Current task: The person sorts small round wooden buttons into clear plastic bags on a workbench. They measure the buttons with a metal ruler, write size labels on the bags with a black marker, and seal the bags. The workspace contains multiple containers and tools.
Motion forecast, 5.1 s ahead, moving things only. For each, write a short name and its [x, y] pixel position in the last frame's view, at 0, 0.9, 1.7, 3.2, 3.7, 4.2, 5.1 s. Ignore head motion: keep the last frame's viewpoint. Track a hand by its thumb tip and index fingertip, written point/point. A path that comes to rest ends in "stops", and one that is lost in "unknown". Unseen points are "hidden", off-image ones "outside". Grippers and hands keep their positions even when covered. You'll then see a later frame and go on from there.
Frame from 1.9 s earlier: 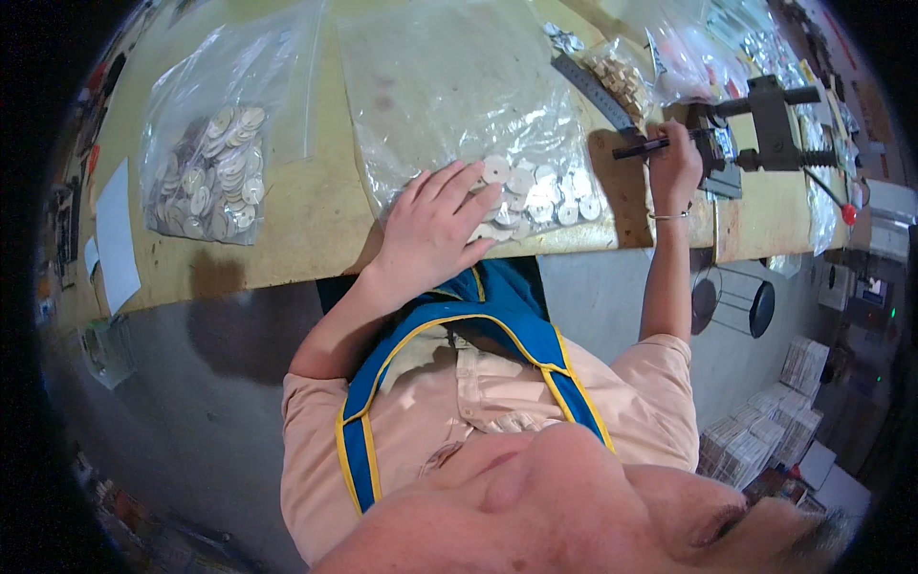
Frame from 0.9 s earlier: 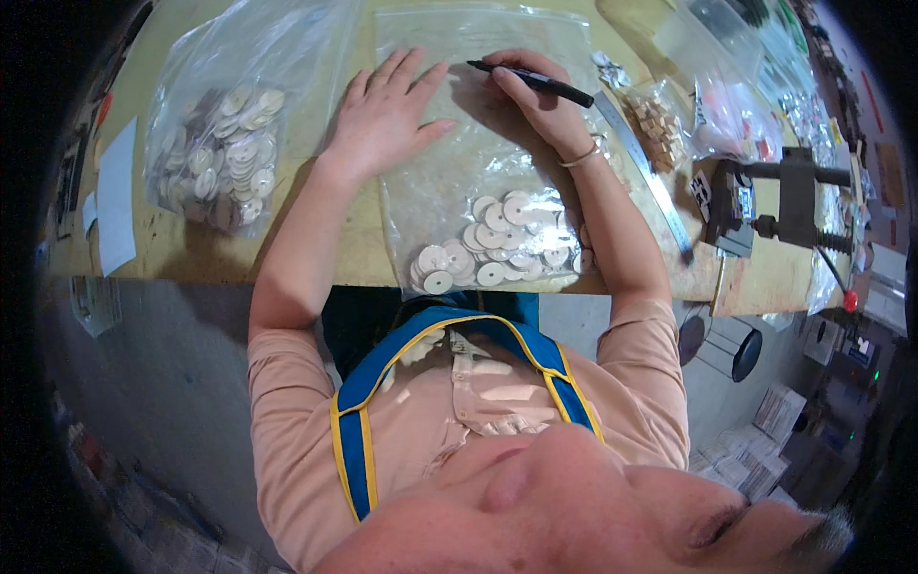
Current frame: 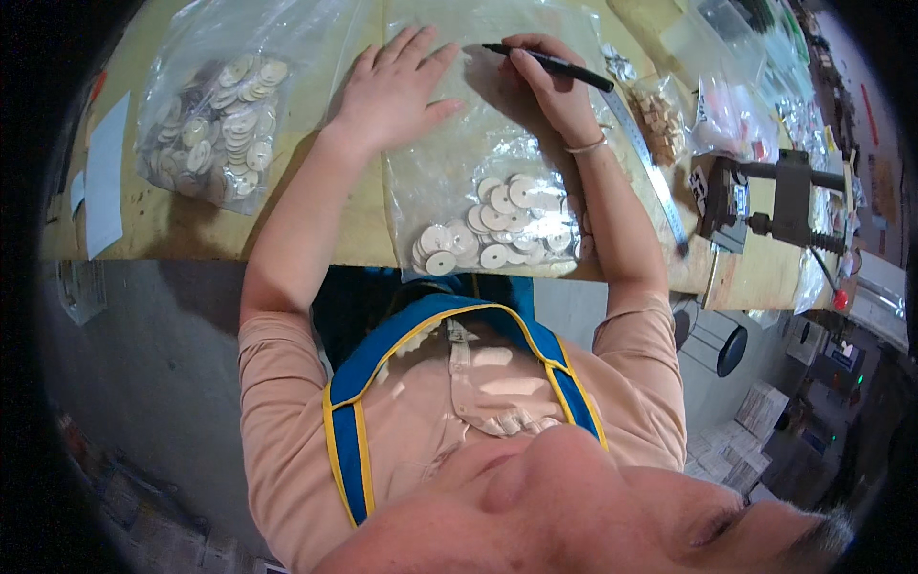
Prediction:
black marker pen: [549, 65] [547, 63] [559, 62] [573, 60] [585, 60] [601, 62] [591, 82]
right hand: [513, 53]/[505, 47] [511, 54]/[503, 47] [520, 50]/[510, 46] [540, 48]/[530, 51] [556, 48]/[547, 52] [581, 38]/[571, 35] [561, 49]/[556, 29]

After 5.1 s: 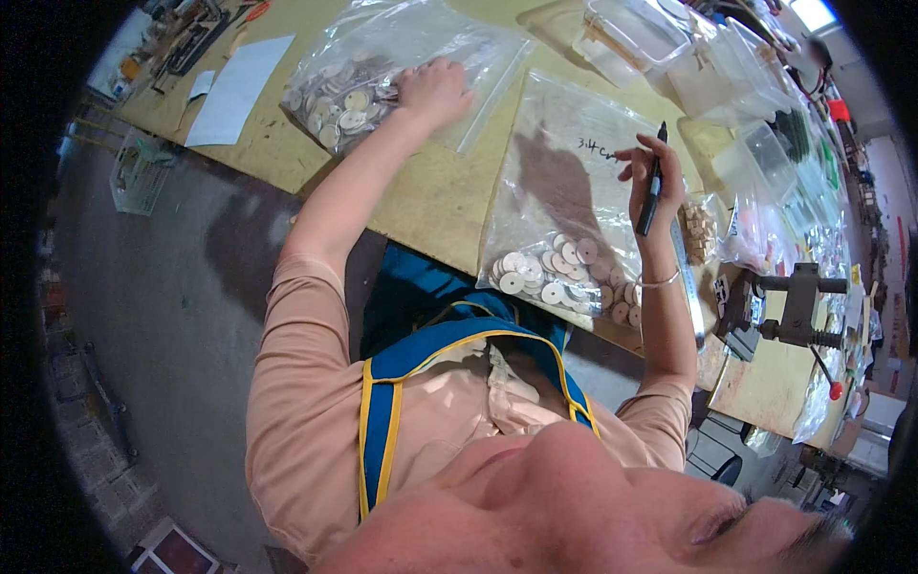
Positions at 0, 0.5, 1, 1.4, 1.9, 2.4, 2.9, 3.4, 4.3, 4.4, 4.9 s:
black marker pen: [654, 181] [687, 225] [689, 230] [687, 235] [570, 201] [481, 170] [479, 153] [485, 66] [469, 81] [478, 77] [478, 79]
fuller clear bag of two-hole wooden buttons: [370, 83] [265, 88] [440, 125] [436, 137] [433, 148] stops
left hand: [465, 91]/[452, 69] [193, 42]/[225, 9] [351, 40]/[377, 34] [373, 65]/[383, 62] [373, 130]/[366, 103] [438, 160]/[441, 127] [423, 141]/[428, 102] [434, 147]/[431, 102] stops
right hand: [639, 152]/[639, 138] [684, 198]/[685, 189] [687, 203]/[688, 194] [683, 204]/[683, 197] [552, 197]/[549, 170] [460, 179]/[463, 147] [458, 163]/[465, 134] [460, 59]/[451, 61] [445, 81]/[446, 84] [450, 76]/[450, 81] [451, 77]/[454, 82]

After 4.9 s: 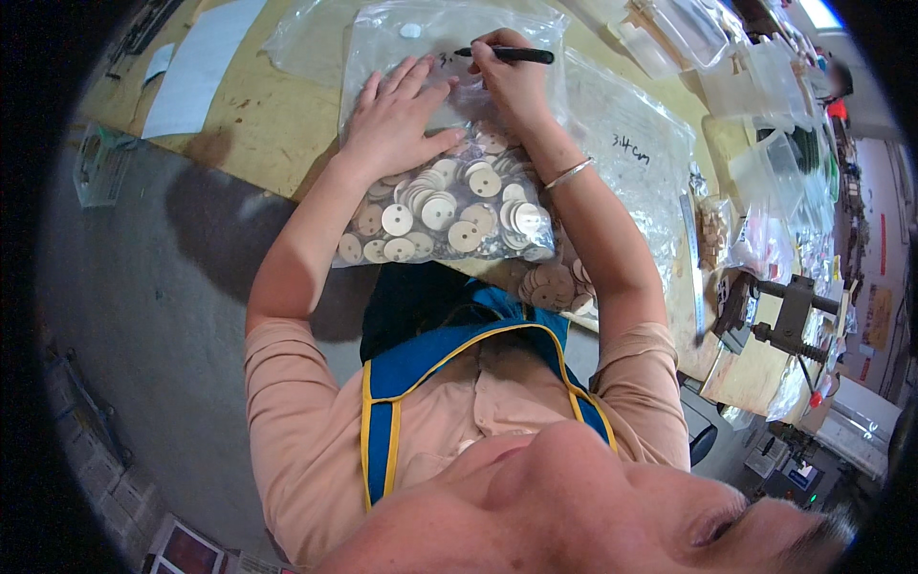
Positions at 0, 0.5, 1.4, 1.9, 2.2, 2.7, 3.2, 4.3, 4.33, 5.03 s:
black marker pen: [505, 53] [524, 53] [532, 54] [666, 77] [712, 212] [760, 235] [695, 276] [670, 326] [672, 312] hidden
black marker cap: hidden hidden hidden hidden hidden [643, 278] [638, 262] [639, 317] [639, 317] hidden
fuller clear bag of two-hole wooden buttons: [450, 139] [450, 139] [450, 139] [450, 139] [450, 139] [450, 139] [450, 139] [450, 139] [450, 139] [433, 117]
left hand: [451, 132]/[447, 79] [451, 130]/[446, 79] [449, 127]/[448, 77] [450, 126]/[447, 75] [491, 139]/[494, 106] [643, 290]/[617, 306] [637, 279]/[625, 259] [619, 340]/[618, 308] [620, 328]/[623, 288] [382, 21]/[376, 26]
right hand: [473, 48]/[473, 53] [492, 47]/[491, 53] [508, 50]/[508, 56] [646, 52]/[640, 53] [702, 177]/[710, 168] [756, 212]/[740, 204] [714, 272]/[692, 273] [676, 312]/[661, 315] [689, 307]/[678, 307] [684, 193]/[683, 180]

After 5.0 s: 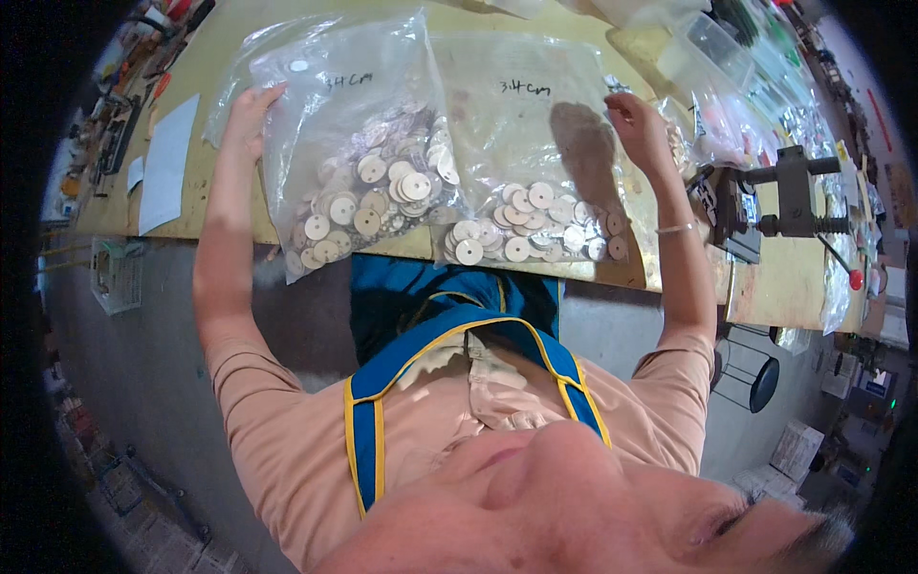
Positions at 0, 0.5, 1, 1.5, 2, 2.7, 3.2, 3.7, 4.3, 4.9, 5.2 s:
fuller clear bag of two-hole wooden buttons: [359, 141] [351, 122] [368, 53] [376, 50] [359, 63] [340, 76] [356, 59] [356, 86] [361, 99] stops
left hand: [279, 84]/[279, 89] [242, 64]/[263, 40] [157, 42]/[178, 16] [149, 28]/[164, 13] outside unknown
right hand: [612, 111]/[609, 100] [498, 23]/outside outside outside unknown

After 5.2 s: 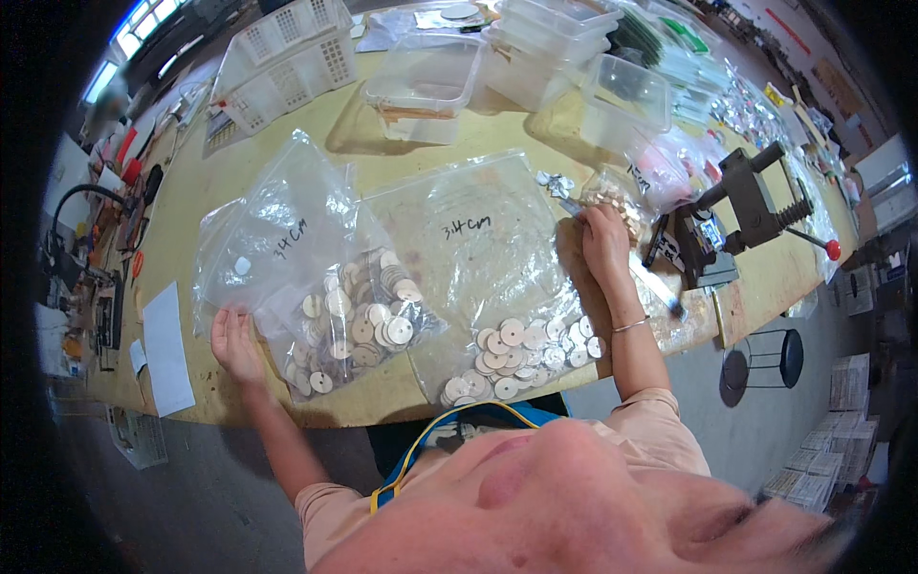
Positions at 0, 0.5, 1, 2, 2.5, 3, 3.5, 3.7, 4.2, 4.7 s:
right hand: [590, 225]/[583, 217] [571, 229]/[568, 221] stops

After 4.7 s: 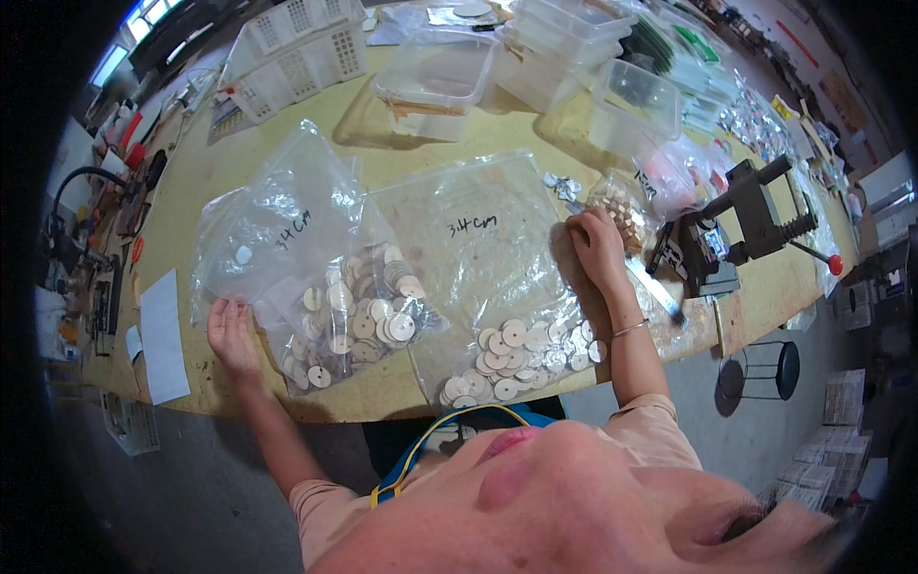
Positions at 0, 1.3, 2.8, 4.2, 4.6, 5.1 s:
left hand: [229, 305]/[226, 295] [226, 305]/[221, 295] [236, 296]/[231, 287] [237, 295]/[237, 289] [236, 291]/[235, 284] [244, 292]/[244, 280]
right hand: [576, 233]/[573, 225] [593, 219]/[592, 204] [574, 229]/[575, 225] [572, 229]/[574, 222] [572, 227]/[573, 222] [578, 224]/[586, 221]

